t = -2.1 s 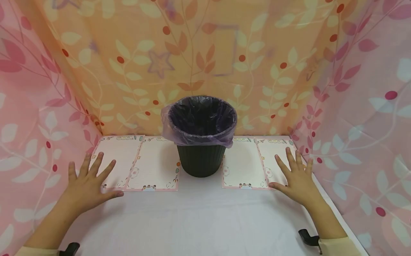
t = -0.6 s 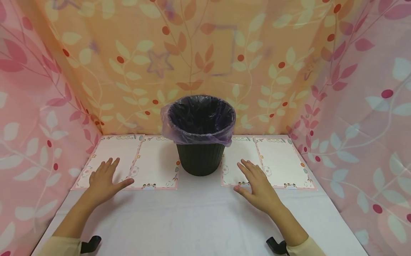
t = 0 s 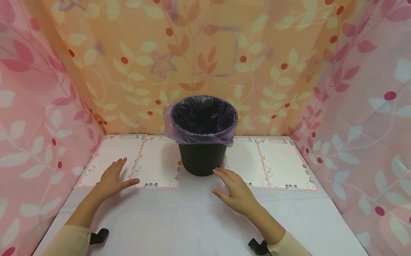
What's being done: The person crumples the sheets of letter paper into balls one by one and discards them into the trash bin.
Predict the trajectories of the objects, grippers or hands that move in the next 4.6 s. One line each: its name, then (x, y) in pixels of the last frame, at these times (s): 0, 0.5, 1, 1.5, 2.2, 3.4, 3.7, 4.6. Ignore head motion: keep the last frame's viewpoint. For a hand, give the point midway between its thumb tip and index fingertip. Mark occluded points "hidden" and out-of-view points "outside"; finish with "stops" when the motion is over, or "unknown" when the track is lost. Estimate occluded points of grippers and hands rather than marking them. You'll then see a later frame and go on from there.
white letter paper with pink decorated border: (157, 161) (157, 161) (157, 161) (154, 163) (148, 168) (138, 173) stops
left hand: (130, 170) (135, 173) (133, 173) (130, 174) (125, 181) (115, 189) stops
right hand: (212, 182) (193, 183) (180, 182) (170, 180) (161, 171) (159, 155) (160, 156) (157, 152)

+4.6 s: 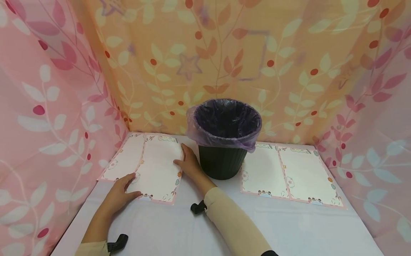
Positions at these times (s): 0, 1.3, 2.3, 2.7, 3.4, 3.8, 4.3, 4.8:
white letter paper with pink decorated border: (158, 169) (152, 165) (148, 156) (167, 155) (206, 162) (221, 162) (231, 162) (229, 163)
left hand: (136, 185) (130, 178) (123, 170) (136, 172) (170, 173) (187, 172) (195, 175) (198, 179)
right hand: (177, 152) (169, 155) (174, 152) (197, 153) (242, 159) (260, 159) (271, 157) (246, 176)

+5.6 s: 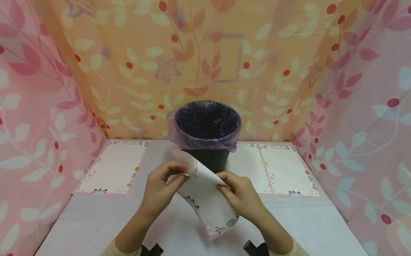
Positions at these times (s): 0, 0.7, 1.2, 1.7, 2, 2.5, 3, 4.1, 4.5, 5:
white letter paper with pink decorated border: (207, 192) (214, 191) (216, 194) (206, 180) (200, 177) (205, 185) (208, 186) (204, 191) (205, 185) (201, 190)
left hand: (186, 174) (195, 189) (210, 189) (200, 185) (195, 184) (202, 190) (204, 184) (196, 183) (203, 188) (199, 186)
right hand: (213, 185) (225, 171) (217, 175) (219, 171) (205, 182) (205, 185) (207, 187) (205, 192) (212, 182) (206, 186)

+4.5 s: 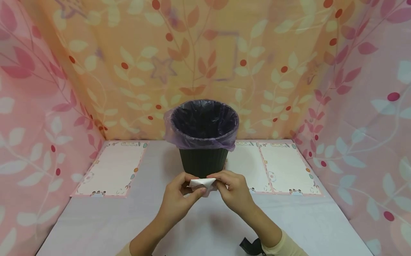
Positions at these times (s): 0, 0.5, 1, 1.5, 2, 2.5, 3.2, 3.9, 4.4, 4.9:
white letter paper with pink decorated border: (202, 186) (198, 190) (193, 187) (199, 195) (205, 189) (200, 189) (202, 197) (206, 189) (203, 190) (203, 197)
left hand: (201, 189) (196, 187) (187, 179) (199, 190) (204, 190) (196, 185) (196, 188) (208, 199) (201, 192) (202, 196)
right hand: (209, 182) (204, 186) (205, 190) (201, 194) (207, 188) (203, 187) (202, 194) (206, 188) (204, 191) (206, 201)

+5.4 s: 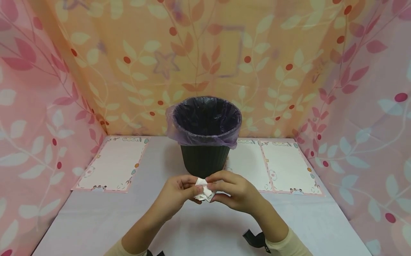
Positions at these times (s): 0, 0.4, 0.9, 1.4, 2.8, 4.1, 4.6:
white letter paper with pink decorated border: (204, 190) (204, 187) (201, 186) (198, 185) (207, 179) (215, 173) (219, 168)
left hand: (204, 189) (208, 191) (205, 185) (199, 188) (201, 181) (177, 119) (179, 120)
right hand: (207, 197) (209, 192) (207, 193) (200, 188) (208, 183) (215, 176) (222, 172)

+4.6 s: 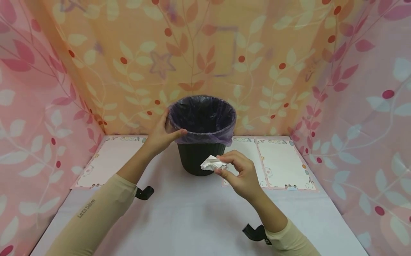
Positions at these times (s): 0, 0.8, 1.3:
white letter paper with pink decorated border: (213, 164) (227, 123) (220, 99)
right hand: (216, 168) (232, 126) (224, 98)

